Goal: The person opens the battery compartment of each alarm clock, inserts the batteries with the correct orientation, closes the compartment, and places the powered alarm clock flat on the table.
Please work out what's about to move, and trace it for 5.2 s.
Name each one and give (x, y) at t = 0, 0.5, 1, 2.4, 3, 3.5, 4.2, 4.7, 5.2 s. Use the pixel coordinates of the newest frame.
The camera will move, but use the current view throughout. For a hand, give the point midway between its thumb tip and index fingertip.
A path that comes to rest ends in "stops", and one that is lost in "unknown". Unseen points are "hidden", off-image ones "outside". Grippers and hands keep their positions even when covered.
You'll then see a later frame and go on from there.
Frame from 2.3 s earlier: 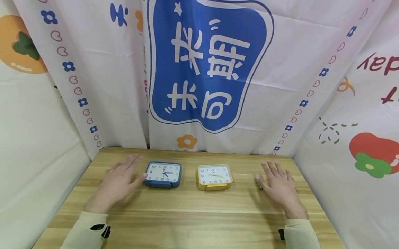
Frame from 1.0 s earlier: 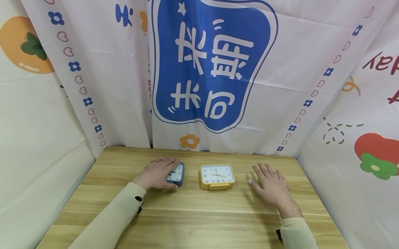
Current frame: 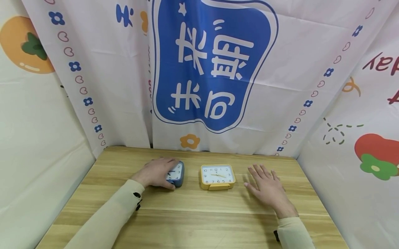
blue alarm clock: (167, 174) (169, 172) (168, 171) (171, 171) (175, 172) (180, 175) (190, 179) (194, 182) (193, 182)
left hand: (173, 173) (172, 170) (170, 168) (169, 164) (171, 165) (175, 167) (186, 171) (191, 174) (189, 174)

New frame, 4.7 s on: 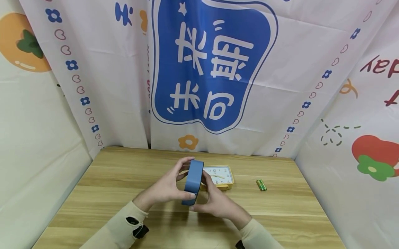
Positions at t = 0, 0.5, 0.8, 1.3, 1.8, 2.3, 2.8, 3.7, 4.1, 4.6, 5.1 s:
blue alarm clock: (193, 183) (192, 183) (193, 184) (194, 185) (194, 189) (194, 194) (196, 196) (196, 204) (196, 207) stops
black battery cover: hidden hidden hidden hidden (194, 195) (194, 198) (196, 200) (197, 207) (197, 210) stops
left hand: (190, 175) (188, 175) (187, 177) (186, 181) (184, 184) (182, 191) (183, 193) (186, 200) (186, 204) (186, 207) (185, 209)
right hand: (190, 185) (191, 187) (192, 187) (193, 189) (196, 190) (196, 193) (197, 194) (199, 196) (200, 196) (199, 195) (194, 204)

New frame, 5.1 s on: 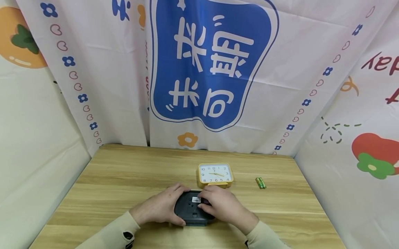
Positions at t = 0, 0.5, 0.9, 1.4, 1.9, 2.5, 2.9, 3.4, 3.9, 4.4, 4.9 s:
black battery cover: (195, 210) (195, 210) (195, 210) (194, 210) (194, 210) (194, 210) (194, 209) (193, 209) (193, 207) (196, 205) (208, 198)
right hand: (194, 202) (190, 209) (190, 210) (190, 211) (191, 210) (191, 212) (192, 212) (190, 209) (190, 207) (193, 203) (203, 196)

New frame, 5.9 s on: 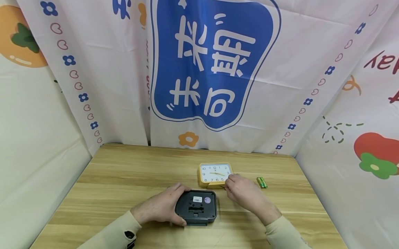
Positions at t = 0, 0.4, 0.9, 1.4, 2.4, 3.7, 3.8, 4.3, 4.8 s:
black battery cover: (225, 187) (227, 189) (226, 193) (225, 195) (223, 196) (226, 197) stops
right hand: (222, 188) (223, 189) (222, 191) (222, 193) (220, 196) (240, 182) (242, 181) (249, 179) (256, 179)

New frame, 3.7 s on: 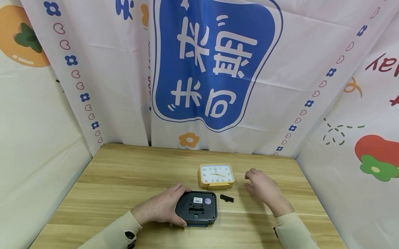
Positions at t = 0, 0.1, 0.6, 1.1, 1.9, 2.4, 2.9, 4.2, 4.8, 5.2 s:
green AA battery: hidden hidden hidden hidden (264, 182) (265, 181) (265, 181) (248, 177) (238, 180) (231, 184)
right hand: (240, 183) (242, 182) (250, 180) (257, 180) (260, 182) (260, 185) (260, 184) (245, 180) (236, 183) (228, 186)

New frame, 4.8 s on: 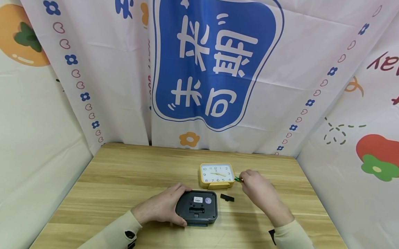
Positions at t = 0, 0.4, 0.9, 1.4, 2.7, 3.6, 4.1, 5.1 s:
green AA battery: (239, 180) (231, 184) (222, 190) (215, 196) (200, 207) (195, 209) stops
right hand: (236, 182) (229, 185) (220, 191) (214, 196) (198, 206) (192, 209) (191, 210) (200, 214)

